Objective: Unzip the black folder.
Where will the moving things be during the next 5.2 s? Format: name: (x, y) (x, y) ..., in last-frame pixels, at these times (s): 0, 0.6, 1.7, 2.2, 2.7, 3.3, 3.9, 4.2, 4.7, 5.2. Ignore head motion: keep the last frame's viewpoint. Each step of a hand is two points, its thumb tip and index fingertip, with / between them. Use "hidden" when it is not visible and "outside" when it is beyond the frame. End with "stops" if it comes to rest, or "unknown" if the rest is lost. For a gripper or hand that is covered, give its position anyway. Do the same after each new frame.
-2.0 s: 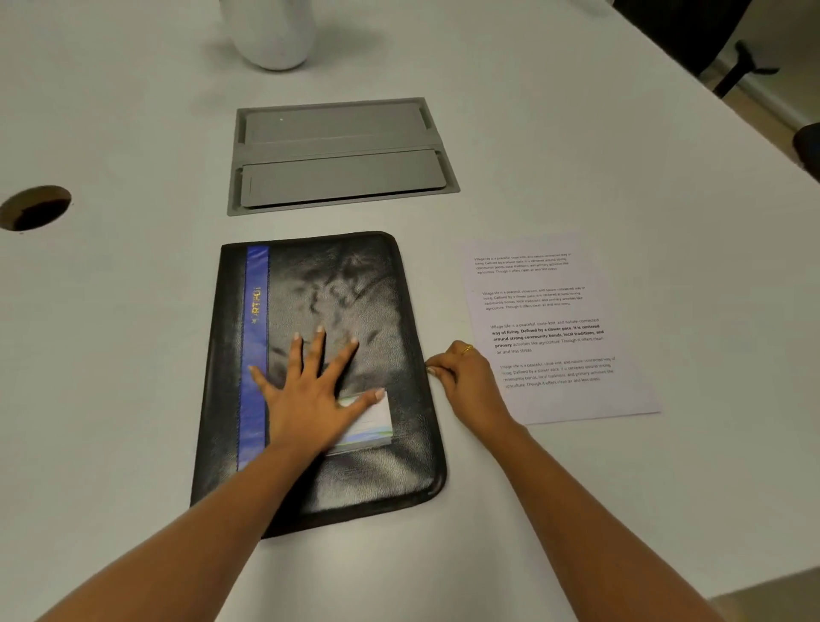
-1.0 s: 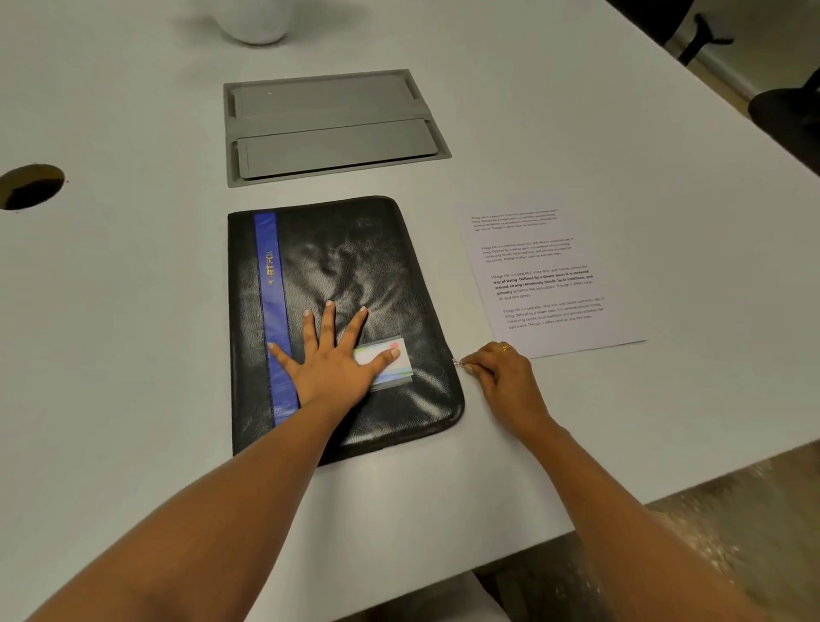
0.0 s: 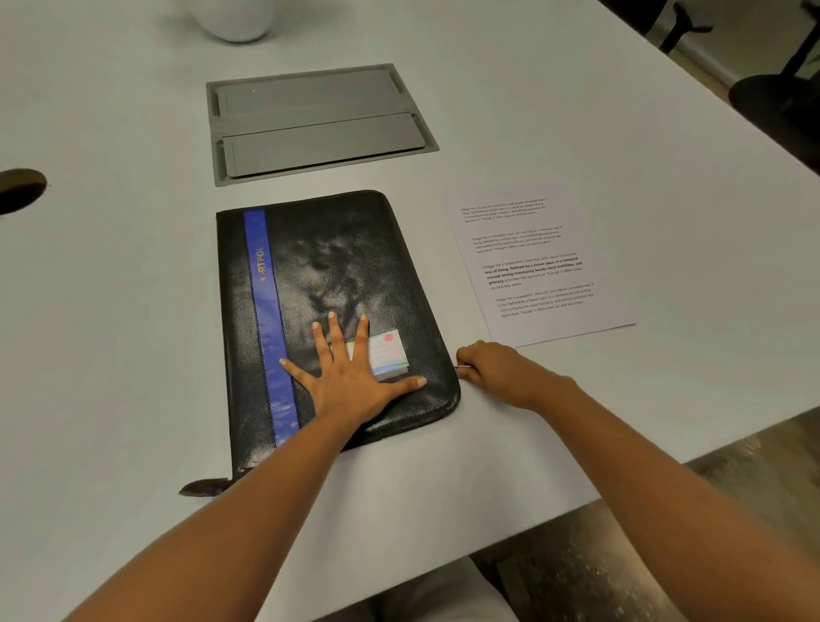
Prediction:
left hand: (424, 377)/(361, 309) (423, 374)/(360, 310) (422, 371)/(360, 310) (421, 372)/(360, 310) (424, 370)/(365, 312) (419, 430)/(382, 339) stops
right hand: (455, 368)/(472, 376) (459, 376)/(476, 383) (458, 384)/(477, 396) (459, 389)/(489, 401) (462, 388)/(474, 400) (466, 385)/(480, 401) (450, 328)/(462, 337) (450, 332)/(465, 346) (463, 396)/(480, 413) (444, 422)/(452, 430)

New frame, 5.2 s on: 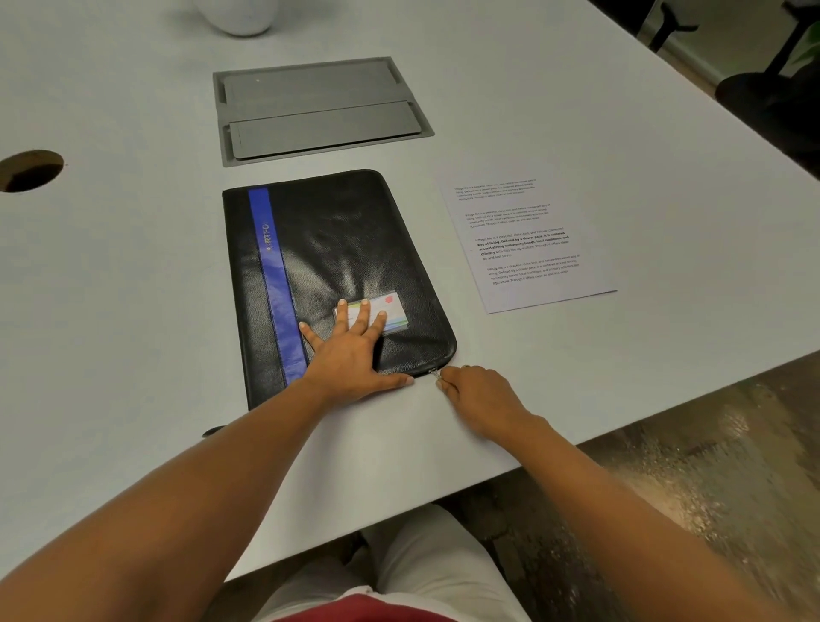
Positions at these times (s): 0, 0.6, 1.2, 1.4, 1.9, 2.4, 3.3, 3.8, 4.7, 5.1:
left hand: (414, 377)/(383, 306) (404, 367)/(397, 377) (432, 375)/(442, 393) (428, 377)/(435, 403) (409, 383)/(402, 402) (380, 397)/(373, 416) (370, 400)/(361, 418) (368, 397)/(360, 413) (393, 430)/(375, 443) (376, 398)/(363, 409)
right hand: (440, 375)/(447, 384) (437, 377)/(441, 380) (440, 378)/(445, 387) (437, 330)/(456, 341) (424, 332)/(458, 342) (424, 333)/(457, 345) (425, 334)/(456, 345) (421, 344)/(429, 308) (410, 364)/(400, 324) (408, 363)/(398, 325)

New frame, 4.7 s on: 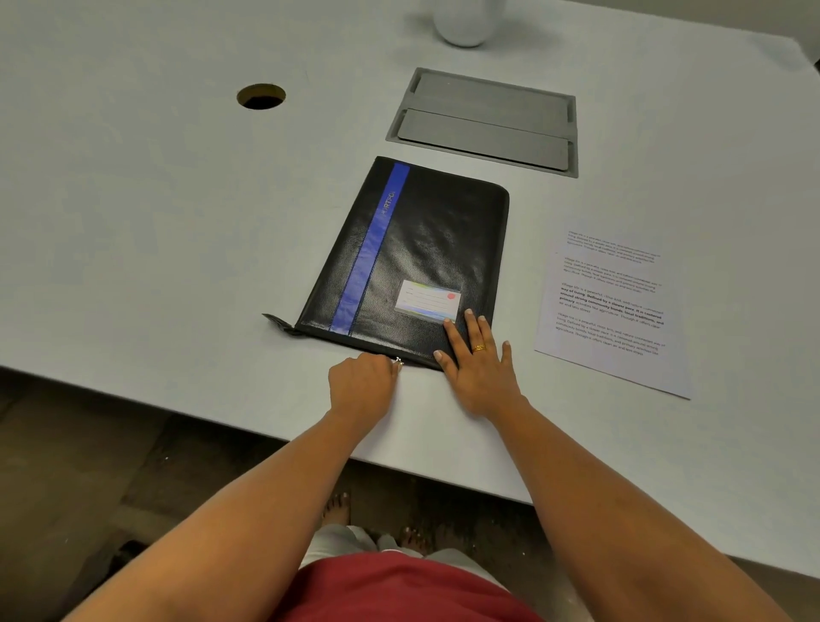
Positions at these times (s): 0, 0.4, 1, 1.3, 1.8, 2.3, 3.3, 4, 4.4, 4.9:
left hand: (398, 397)/(378, 397) (397, 362)/(385, 368) (394, 372)/(391, 370) (390, 370)/(385, 369) (400, 363)/(387, 374) (376, 357)/(363, 363) (331, 346)/(314, 364) (321, 364)/(308, 370) (292, 337)/(282, 345) (266, 392)/(267, 381)
right hand: (440, 352)/(450, 317) (439, 351)/(449, 317) (439, 352)/(447, 319) (438, 352)/(445, 319) (436, 364)/(442, 319) (443, 366)/(449, 337) (418, 344)/(443, 329) (406, 343)/(437, 304) stops

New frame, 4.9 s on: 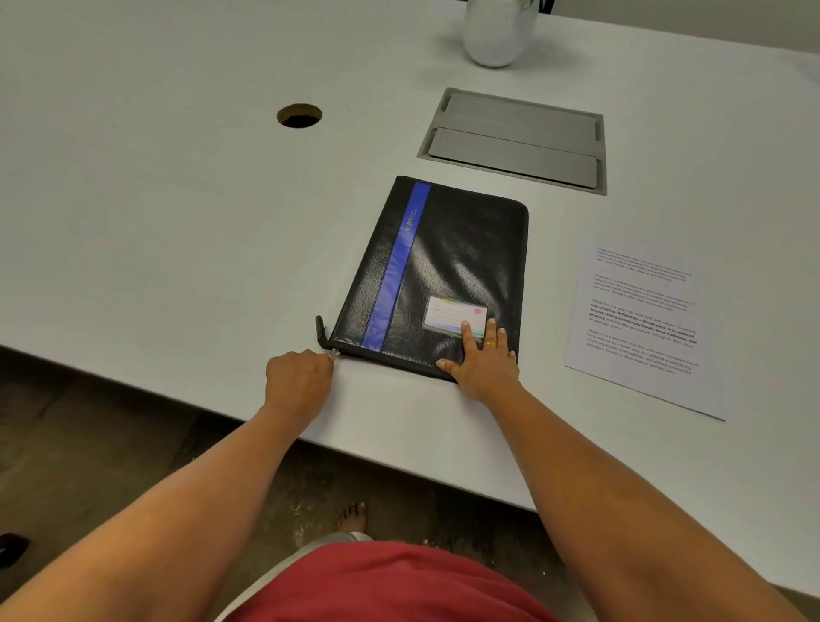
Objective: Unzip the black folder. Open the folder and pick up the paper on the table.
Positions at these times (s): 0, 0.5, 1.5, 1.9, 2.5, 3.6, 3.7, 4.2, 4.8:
black zip folder with blue stripe: (439, 277) (441, 276) (443, 274) (444, 275) (440, 279) (391, 262) (384, 260) (363, 260) (357, 268)
left hand: (303, 398)/(305, 388) (334, 362)/(327, 367) (296, 358)/(290, 370) (306, 354)/(287, 374) (404, 343)/(385, 305) (324, 227)/(276, 147) (294, 212)/(253, 118) (258, 244)/(253, 204) (281, 320)/(273, 282)
right hand: (439, 358)/(467, 317) (423, 369)/(435, 324) (427, 364)/(427, 331) (433, 371)/(433, 336) (486, 348)/(515, 338) (326, 203)/(320, 171) (326, 226)/(327, 199) (424, 350)/(447, 314) (431, 357)/(456, 314)

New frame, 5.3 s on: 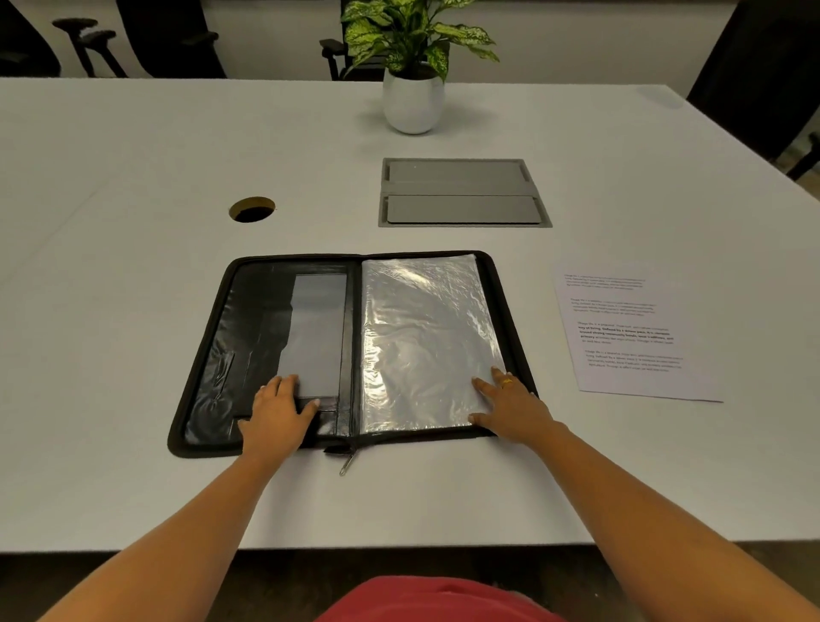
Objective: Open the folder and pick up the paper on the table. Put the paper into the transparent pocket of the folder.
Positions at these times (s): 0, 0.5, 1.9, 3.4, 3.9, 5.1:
black zip folder with blue stripe: (355, 346) (355, 345) (355, 345) (353, 347) (358, 336) (360, 330)
printed sheet of paper: (625, 327) (625, 327) (621, 330) (605, 337) stops
left hand: (316, 399)/(296, 374) (483, 347)/(463, 324) (566, 344)/(562, 343) (438, 358)/(379, 328) (428, 381)/(382, 332) (408, 378)/(356, 342)
right hand: (467, 413)/(474, 372) (582, 363)/(586, 355) (653, 361)/(694, 356) (544, 360)/(540, 345) (514, 391)/(523, 391) (497, 366)/(492, 371)

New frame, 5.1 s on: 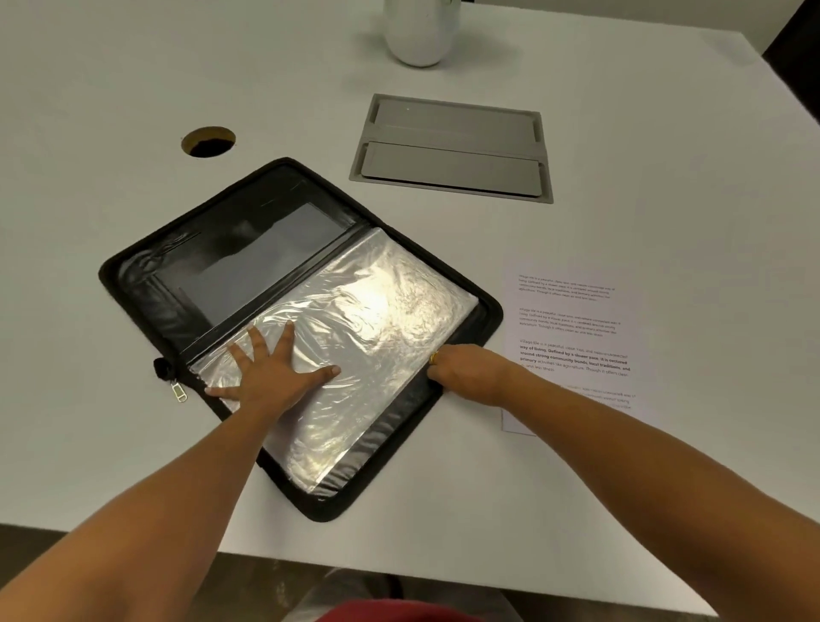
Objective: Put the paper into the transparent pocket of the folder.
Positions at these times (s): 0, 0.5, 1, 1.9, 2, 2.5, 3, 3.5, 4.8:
black zip folder with blue stripe: (295, 305) (322, 307) (305, 309) (313, 311) stops
left hand: (339, 369)/(289, 319) (303, 373)/(294, 305) (305, 394)/(299, 325) (364, 409)/(345, 350) (362, 409)/(345, 352) (359, 411)/(343, 354) (357, 410)/(343, 354) (357, 407)/(343, 358) (396, 345)/(393, 358)
right hand: (442, 369)/(439, 372) (377, 446)/(387, 436) (317, 459)/(338, 455) (387, 416)/(409, 376) (387, 417)/(399, 375) (386, 387)/(422, 373) (383, 392)/(394, 393) (404, 373)/(417, 365) (431, 364)/(438, 356)

